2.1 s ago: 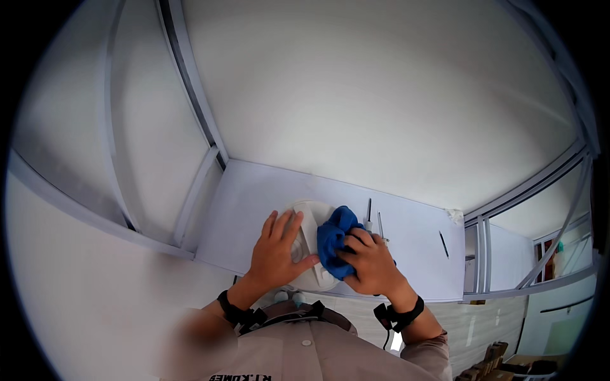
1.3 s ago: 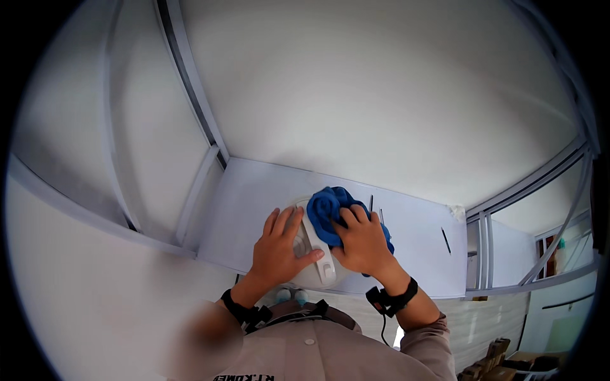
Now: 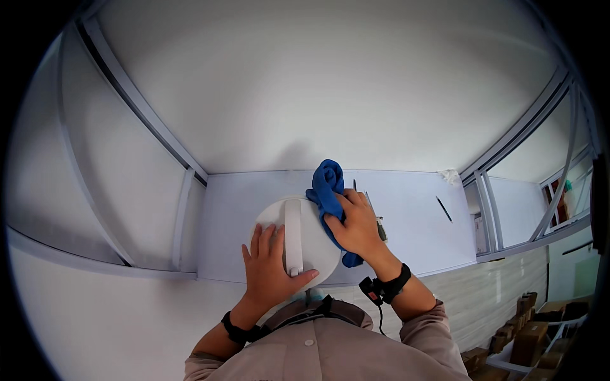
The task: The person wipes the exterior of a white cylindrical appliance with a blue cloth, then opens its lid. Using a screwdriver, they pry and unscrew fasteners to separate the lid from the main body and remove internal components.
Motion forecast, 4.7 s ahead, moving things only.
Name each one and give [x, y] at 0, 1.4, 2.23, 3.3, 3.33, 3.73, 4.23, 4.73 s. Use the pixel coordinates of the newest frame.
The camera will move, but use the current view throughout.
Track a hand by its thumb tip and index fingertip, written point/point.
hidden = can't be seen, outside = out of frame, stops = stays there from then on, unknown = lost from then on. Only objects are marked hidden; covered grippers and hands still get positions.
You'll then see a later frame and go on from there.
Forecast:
blue cloth: [330, 195] [275, 226] [289, 206] [318, 225] [323, 223] [263, 210] [328, 228] [338, 221]
left hand: [305, 272]/[280, 230] [278, 275]/[273, 250] [280, 255]/[247, 232] [286, 258]/[244, 228] [285, 258]/[243, 227] [279, 257]/[240, 225] [280, 256]/[248, 224] [293, 271]/[261, 229]
right hand: [327, 220]/[325, 197] [295, 256]/[278, 237] [294, 235]/[290, 211] [338, 246]/[321, 226] [335, 242]/[322, 220] [279, 229]/[276, 211] [340, 255]/[331, 238] [337, 231]/[330, 217]

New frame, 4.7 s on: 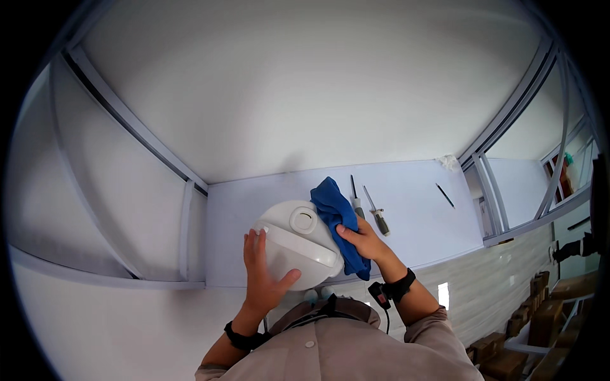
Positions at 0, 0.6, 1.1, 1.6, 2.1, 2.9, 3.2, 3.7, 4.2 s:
blue cloth: [338, 218] [329, 226] [305, 205] [321, 213] [320, 224] [320, 226] [322, 227] [296, 206] [307, 212]
white rice cooker with hinged lid: [297, 245] [280, 236] [278, 237] [280, 236] [276, 237] [278, 245] stops
left hand: [297, 271]/[262, 232] [257, 248]/[229, 226] [294, 265]/[253, 233] [290, 263]/[254, 230] [288, 267]/[252, 233] [280, 274]/[254, 232] [283, 267]/[265, 234] [276, 269]/[268, 239] [275, 268]/[268, 236]
right hand: [337, 227]/[330, 215] [326, 219]/[317, 222] [301, 206]/[293, 201] [317, 214]/[306, 217] [317, 229]/[308, 225] [318, 217]/[308, 223] [319, 226]/[309, 228] [280, 196]/[281, 206] [296, 201]/[289, 216]

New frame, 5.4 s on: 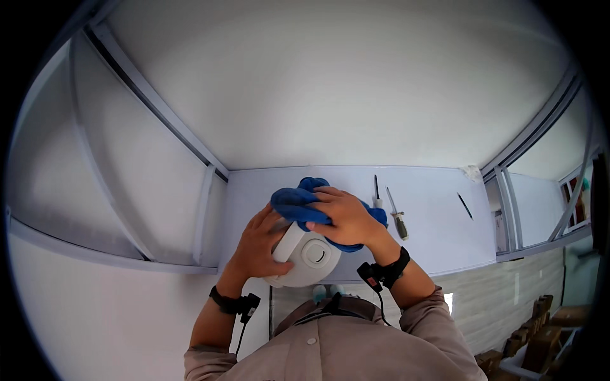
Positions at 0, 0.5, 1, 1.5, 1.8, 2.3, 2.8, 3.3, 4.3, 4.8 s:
blue cloth: [305, 204] [317, 201] [304, 198] [317, 204] [340, 210] [339, 219] [326, 203] [359, 198] [423, 208] [424, 207]
white rice cooker with hinged lid: [303, 245] [303, 244] [301, 242] [300, 244] [300, 241] [297, 239] [297, 242] [297, 240] [305, 232] [304, 231]
left hand: [288, 263]/[295, 230] [287, 262]/[293, 231] [314, 261]/[284, 230] [314, 262]/[285, 237] [300, 252]/[282, 232] [291, 248]/[281, 230] [288, 248]/[282, 233] [288, 246]/[283, 232] [310, 232]/[298, 214] [326, 204]/[309, 219]
right hand: [309, 225]/[307, 211] [314, 198]/[314, 204] [301, 202]/[306, 205] [307, 198]/[317, 203] [336, 196]/[331, 203] [326, 205]/[322, 212] [314, 189]/[306, 200] [367, 180]/[364, 190] [426, 192]/[440, 187] [358, 228]/[367, 208]

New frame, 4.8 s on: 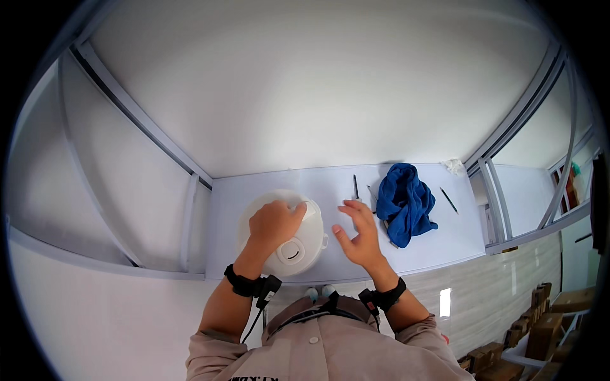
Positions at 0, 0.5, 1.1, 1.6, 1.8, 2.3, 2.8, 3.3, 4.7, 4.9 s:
small cream plastic valve cap: hidden hidden hidden [232, 280] [232, 280] [232, 280] [241, 250] hidden [355, 233] [366, 247]
left hand: [302, 206]/[287, 221] [301, 206]/[286, 220] [256, 203]/[260, 221] [164, 266]/[190, 241] [174, 264]/[197, 235] [200, 255]/[195, 232] [251, 276]/[225, 246] [256, 277]/[226, 245] [222, 268]/[221, 246] [223, 268]/[222, 247]
right hand: [335, 228]/[343, 207] [314, 232]/[321, 206] [312, 249]/[324, 199] [317, 244]/[317, 225] [319, 242]/[323, 234] [311, 249]/[313, 236] [242, 263]/[239, 240] [247, 265]/[237, 242] [352, 236]/[354, 225] [358, 248]/[365, 239]

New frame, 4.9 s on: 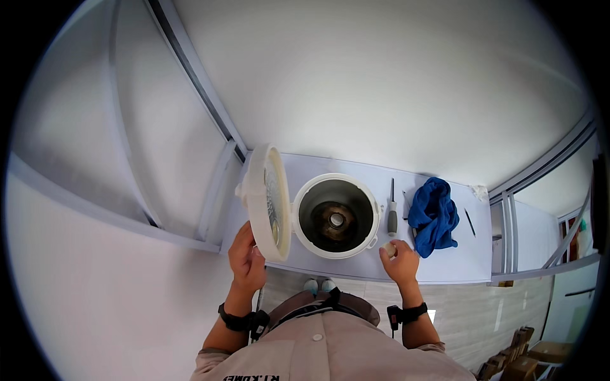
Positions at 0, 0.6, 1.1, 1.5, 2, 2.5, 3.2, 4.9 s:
white rice cooker with hinged lid: [335, 216] [333, 216] [335, 216] [325, 218] [318, 212] [318, 212] [319, 211] [314, 211]
small cream plastic valve cap: [390, 250] [383, 249] [375, 249] [365, 248] [365, 248] hidden hidden hidden
left hand: [258, 245]/[260, 222] [257, 242]/[260, 219] [260, 241]/[262, 217] [282, 245]/[275, 212] [303, 247]/[290, 207] [304, 246]/[290, 207] [304, 246]/[290, 212] [311, 249]/[289, 210]
right hand: [383, 249]/[391, 242] [371, 250]/[381, 237] [329, 254]/[336, 231] [280, 259]/[289, 219] [303, 249]/[306, 223] [304, 249]/[303, 224] [301, 252]/[300, 223] [301, 258]/[303, 218]

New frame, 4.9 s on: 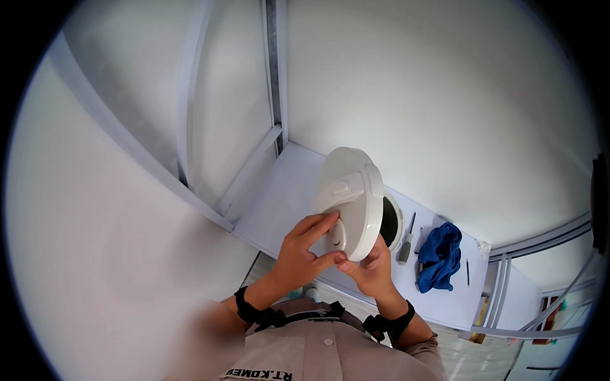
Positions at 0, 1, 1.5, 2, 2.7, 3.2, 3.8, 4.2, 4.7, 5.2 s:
white rice cooker with hinged lid: [360, 222] [358, 218] [359, 219] [357, 217] [360, 217] [362, 217] [359, 227] [353, 235] [350, 237] [348, 239]
left hand: [344, 257]/[336, 214] [343, 256]/[337, 215] [336, 255]/[336, 224] [340, 256]/[341, 228] [344, 256]/[347, 232] [332, 271]/[322, 208] [296, 230]/[291, 195] [288, 199]/[286, 183] [292, 188]/[282, 180] [290, 184]/[283, 173]
right hand: [337, 264]/[348, 226] [337, 268]/[343, 236] [344, 272]/[344, 243] [367, 267]/[358, 234] [341, 261]/[351, 222] [325, 286]/[325, 234] [354, 244]/[359, 229] [359, 251]/[360, 244] [352, 255]/[354, 251] [339, 263]/[345, 258]

